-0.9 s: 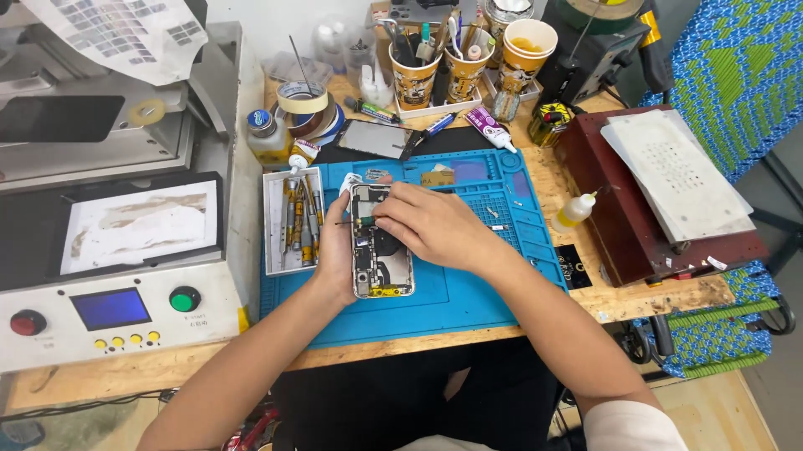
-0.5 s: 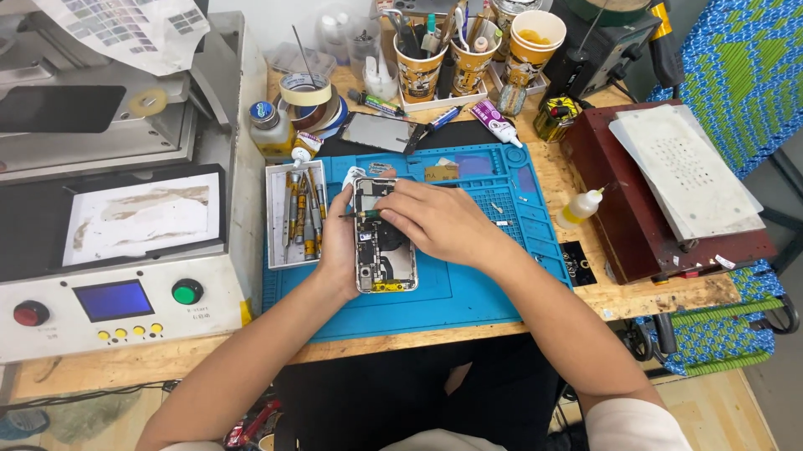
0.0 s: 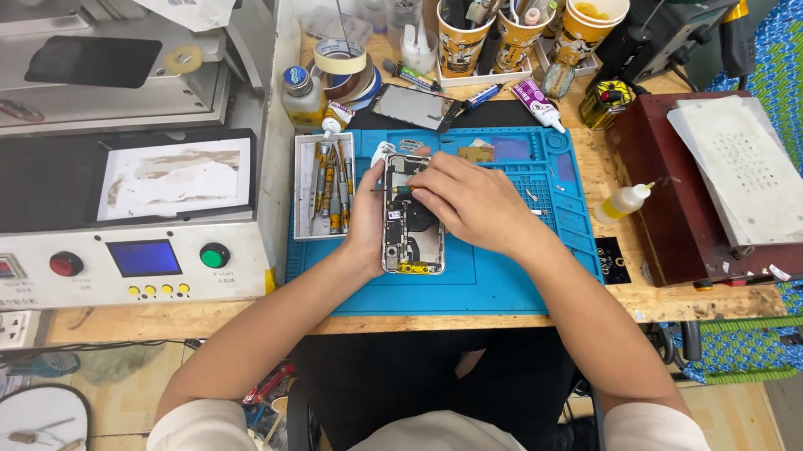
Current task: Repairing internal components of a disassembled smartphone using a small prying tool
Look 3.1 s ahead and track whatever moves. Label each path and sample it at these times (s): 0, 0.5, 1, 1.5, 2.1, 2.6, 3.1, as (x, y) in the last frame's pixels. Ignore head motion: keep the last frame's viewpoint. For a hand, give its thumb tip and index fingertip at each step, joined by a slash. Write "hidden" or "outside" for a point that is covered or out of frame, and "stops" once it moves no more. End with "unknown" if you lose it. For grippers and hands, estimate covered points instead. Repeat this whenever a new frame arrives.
opened smartphone chassis: (414, 218) (413, 216) (413, 216) (413, 213) (425, 225) (427, 281) (456, 305)
green and orange precision screwdriver: (405, 190) (405, 195) (405, 198) (416, 172) (438, 133) (493, 105) (479, 131)
left hand: (387, 152)/(426, 157) (387, 147)/(424, 156) (389, 148)/(421, 158) (390, 149)/(427, 159) (417, 166)/(458, 178) (478, 237)/(476, 246) (502, 256)/(494, 239)
right hand: (415, 193)/(412, 189) (412, 198)/(412, 193) (412, 204)/(412, 193) (423, 181)/(418, 167) (453, 143)/(441, 134) (507, 113)/(490, 113) (476, 151)/(469, 133)

